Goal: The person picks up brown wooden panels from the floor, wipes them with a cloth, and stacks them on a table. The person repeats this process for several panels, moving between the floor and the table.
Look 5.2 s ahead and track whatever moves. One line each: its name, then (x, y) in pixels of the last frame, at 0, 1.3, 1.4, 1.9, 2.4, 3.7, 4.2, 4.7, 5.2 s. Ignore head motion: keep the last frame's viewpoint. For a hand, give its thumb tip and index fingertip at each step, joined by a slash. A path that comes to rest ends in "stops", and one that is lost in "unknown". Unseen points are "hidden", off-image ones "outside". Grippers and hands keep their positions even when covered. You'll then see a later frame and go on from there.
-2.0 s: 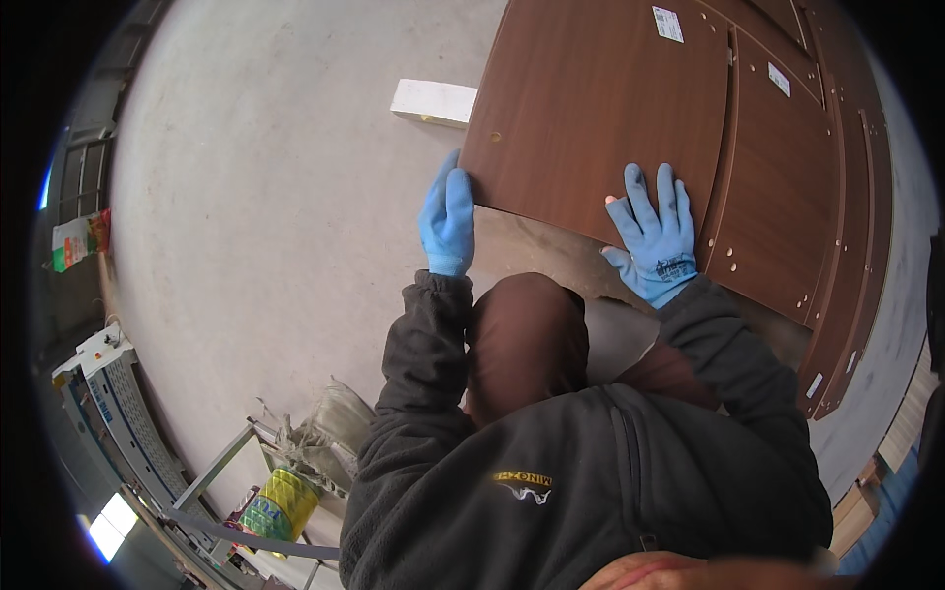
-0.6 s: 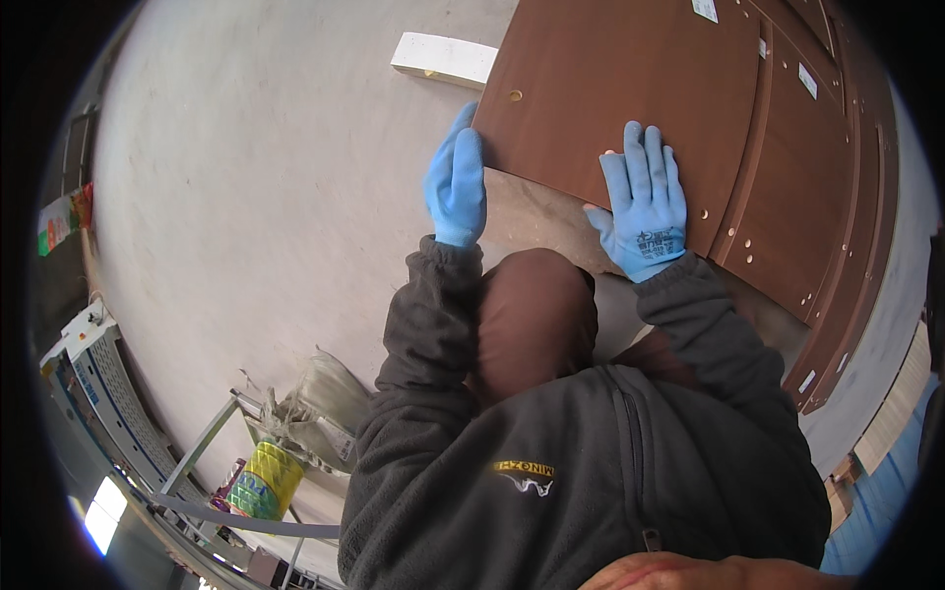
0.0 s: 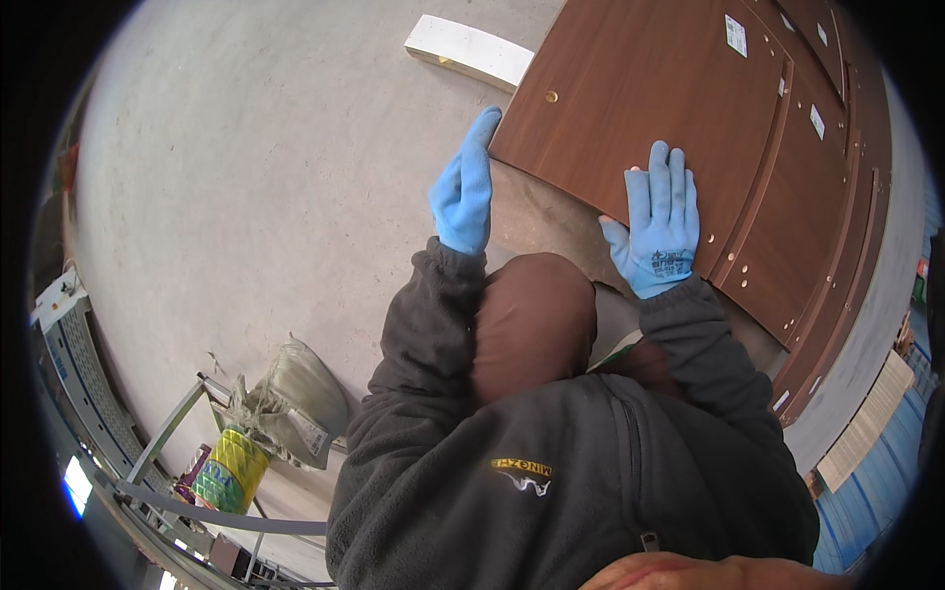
large brown wooden panel: (650, 106) (668, 98) (668, 98) (668, 98) (666, 101) (637, 116) (637, 122) (646, 91) (644, 83)
left hand: (473, 152)/(487, 120) (609, 97)/(614, 54) (651, 151)/(683, 115) (675, 268)/(730, 233) (678, 256)/(732, 231) (471, 142)/(467, 123) (485, 156)/(470, 121) (531, 11)/outside outside
right hand: (603, 210)/(633, 169) (646, 280)/(691, 225) (691, 297)/(744, 251) (712, 296)/(749, 259) (707, 292)/(745, 260) (664, 259)/(700, 207) (667, 260)/(702, 208) (666, 265)/(700, 211) (657, 264)/(692, 212)

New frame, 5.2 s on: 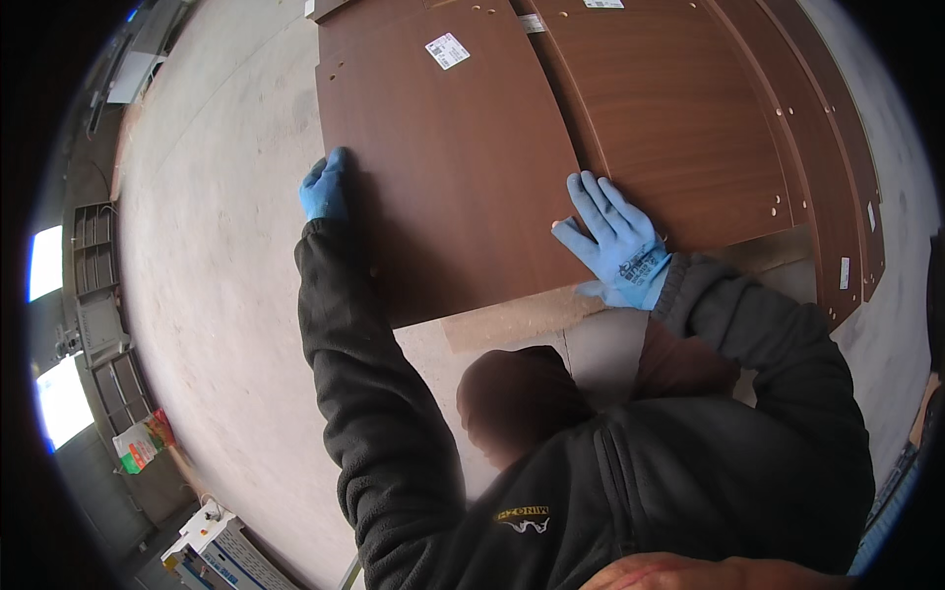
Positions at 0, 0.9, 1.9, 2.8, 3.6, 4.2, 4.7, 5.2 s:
large brown wooden panel: (450, 162) (459, 179) (429, 135) stops
left hand: (339, 150)/(341, 153) (332, 159)/(333, 161) (315, 192)/(294, 190) outside/(624, 557) (633, 521)/(596, 506) (828, 472)/(797, 460) (797, 444)/(771, 432) (788, 406)/(747, 403)
right hand: (580, 286)/(561, 225) (624, 344)/(602, 303) (660, 183)/(668, 136) (803, 469)/(796, 465) (801, 520)/(791, 516) (820, 503)/(810, 495) (836, 487)/(827, 474) (825, 491)/(813, 480)

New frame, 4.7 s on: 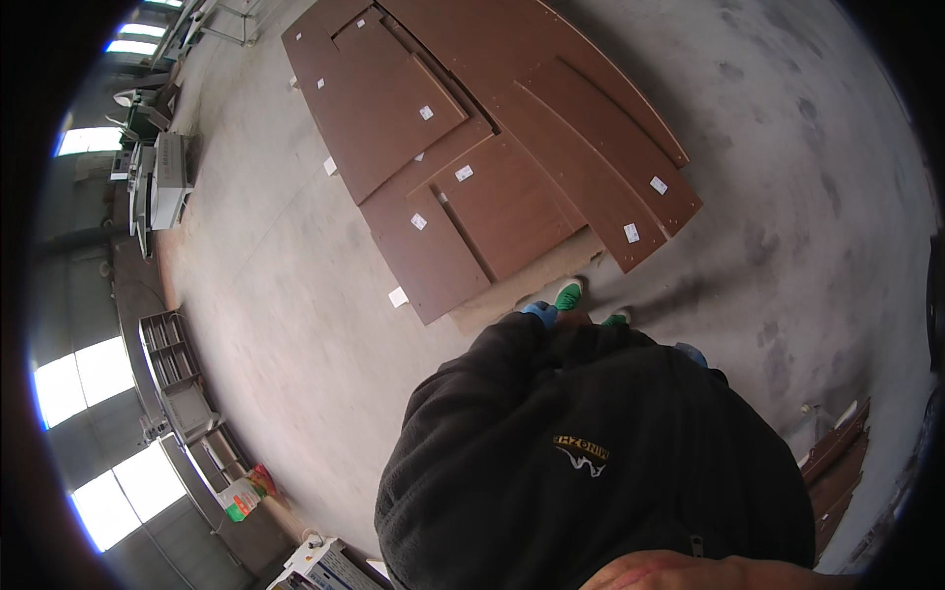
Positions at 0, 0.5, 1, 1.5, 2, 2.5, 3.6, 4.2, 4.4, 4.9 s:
short brown grooved panel: hidden hidden hidden (823, 441) (823, 441) (823, 441) (821, 451) (781, 562) (740, 580) outside
left hand: (556, 316)/(553, 316) (542, 304)/(537, 308) (583, 292)/(575, 288) (707, 321)/(700, 311) (781, 362)/(775, 357) (780, 447)/(775, 445) (835, 449)/(828, 447) (795, 547)/(793, 544) (761, 568)/(757, 564) outside
right hand: (669, 349)/(674, 346) (656, 351)/(658, 349) (673, 380)/(669, 377) (716, 443)/(706, 445) (739, 472)/(731, 466) (702, 513)/(695, 508) (747, 508)/(737, 504) (753, 548)/(745, 544) (721, 579)/(719, 564) outside

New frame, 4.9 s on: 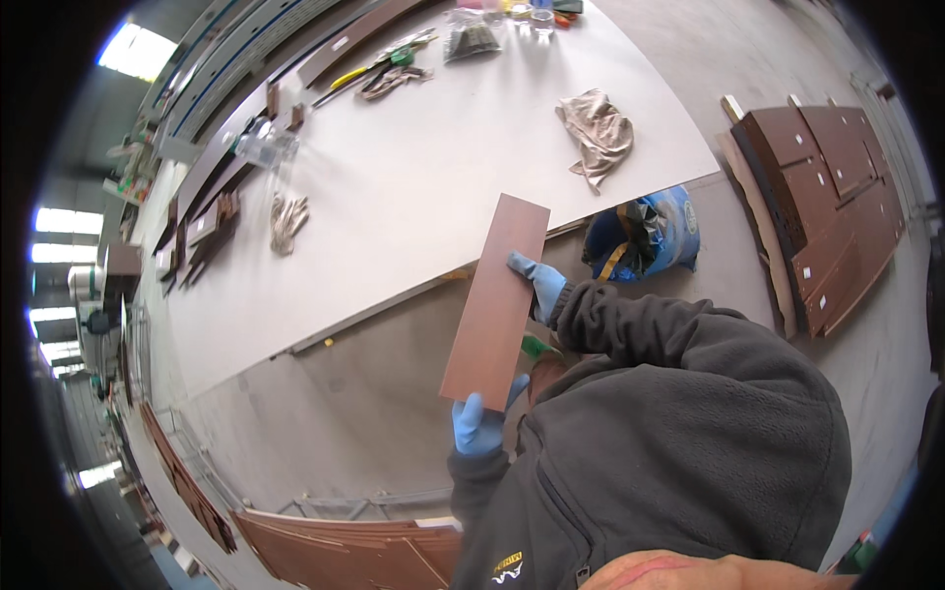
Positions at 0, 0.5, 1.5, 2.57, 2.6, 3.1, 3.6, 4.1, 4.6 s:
short brown grooved panel: (496, 299) (451, 228) (551, 122) (549, 40) (549, 36) (537, 89) (457, 128) (415, 158) (364, 157)
beige wiping cloth: (596, 133) (588, 113) (551, 105) (526, 4) (525, 1) (570, 3) (497, 33) (441, 95) (283, 192)
left hand: (471, 395)/(481, 357) (421, 284)/(436, 263) (511, 144)/(519, 140) (459, 51)/(517, 64) (470, 44)/(521, 63) (437, 132)/(451, 136) (389, 149)/(421, 145) (356, 174)/(392, 167) (298, 224)/(324, 191)
right hand: (510, 255)/(496, 265) (565, 157)/(586, 123) (568, 123)/(562, 104) (509, 64)/(518, 18) (514, 63)/(521, 14) (595, 33)/(587, 24) (500, 72)/(503, 56) (456, 119)/(454, 91) (329, 234)/(297, 207)

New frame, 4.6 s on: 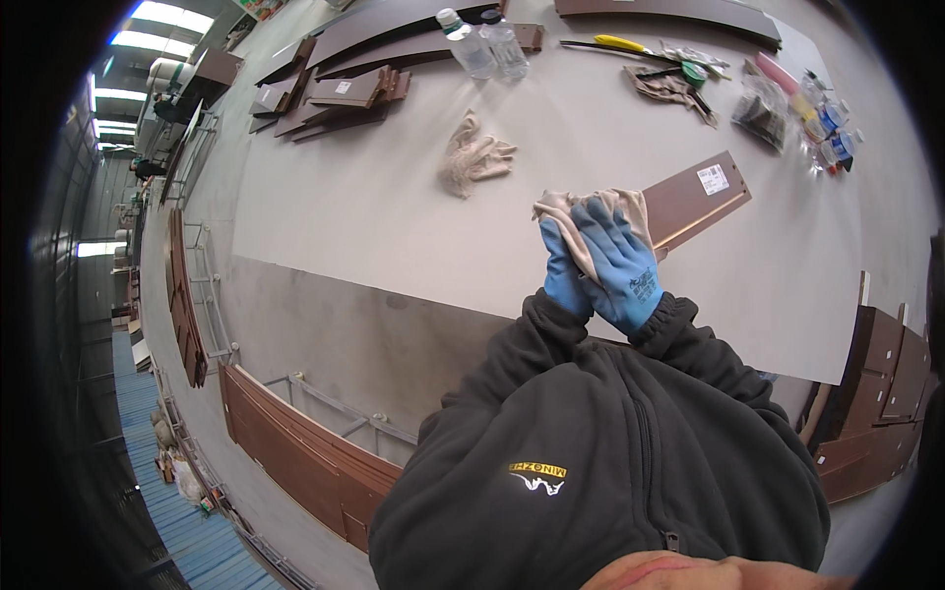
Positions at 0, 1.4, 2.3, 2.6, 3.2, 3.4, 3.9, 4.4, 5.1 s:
short brown grooved panel: (664, 211) (361, 152) (368, 103) (369, 105) (365, 110) (360, 123) (349, 141) (338, 160) (348, 113)
beige wiping cloth: (594, 218) (444, 149) (421, 117) stops
stack of short brown panels: (354, 91) (354, 91) (354, 91) (354, 91) (355, 91) (359, 100) (351, 114) (349, 132) (351, 95)
long narrow brown panel: (317, 115) (317, 115) (317, 115) (317, 115) (313, 119) (312, 116) (335, 105) (354, 93) (355, 67)
left hand: (548, 230)/(594, 206) (297, 155)/(320, 153) (309, 115)/(299, 117) (293, 116)/(301, 121) (323, 105)/(347, 104) (321, 116)/(342, 112) (314, 135)/(332, 127) (309, 152)/(324, 143) (320, 111)/(336, 111)
right hand: (589, 279)/(576, 226) (485, 151)/(505, 132) (393, 83)/(410, 79) (411, 76)/(422, 78) (430, 77)/(428, 79) (416, 85)/(416, 88) (406, 80)/(407, 83) (437, 53)/(440, 55) (494, 82)/(498, 89)

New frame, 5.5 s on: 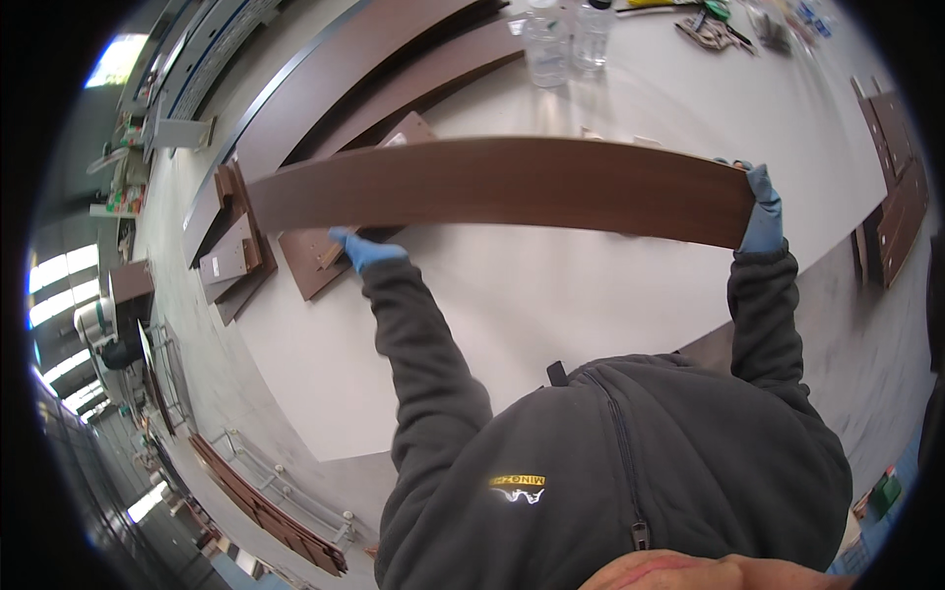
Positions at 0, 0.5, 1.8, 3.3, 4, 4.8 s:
beige wiping cloth: (629, 172) (663, 186) (805, 211) (713, 256) (508, 425) (472, 464)
stack of short brown panels: (402, 137) (402, 188) (402, 188) hidden hidden hidden
long narrow brown panel: (509, 181) (529, 335) (633, 321) (599, 350) (589, 380) (578, 386)
left hand: (335, 233)/(357, 230) (392, 421)/(403, 381) (560, 371)/(589, 356) (491, 420)/(494, 408) (477, 436)/(502, 404) (463, 473)/(467, 459)
right hand: (759, 167)/(733, 167) (651, 181)/(648, 153) (804, 192)/(807, 171) (701, 228)/(713, 196) (498, 444)/(482, 425) (462, 453)/(453, 465)

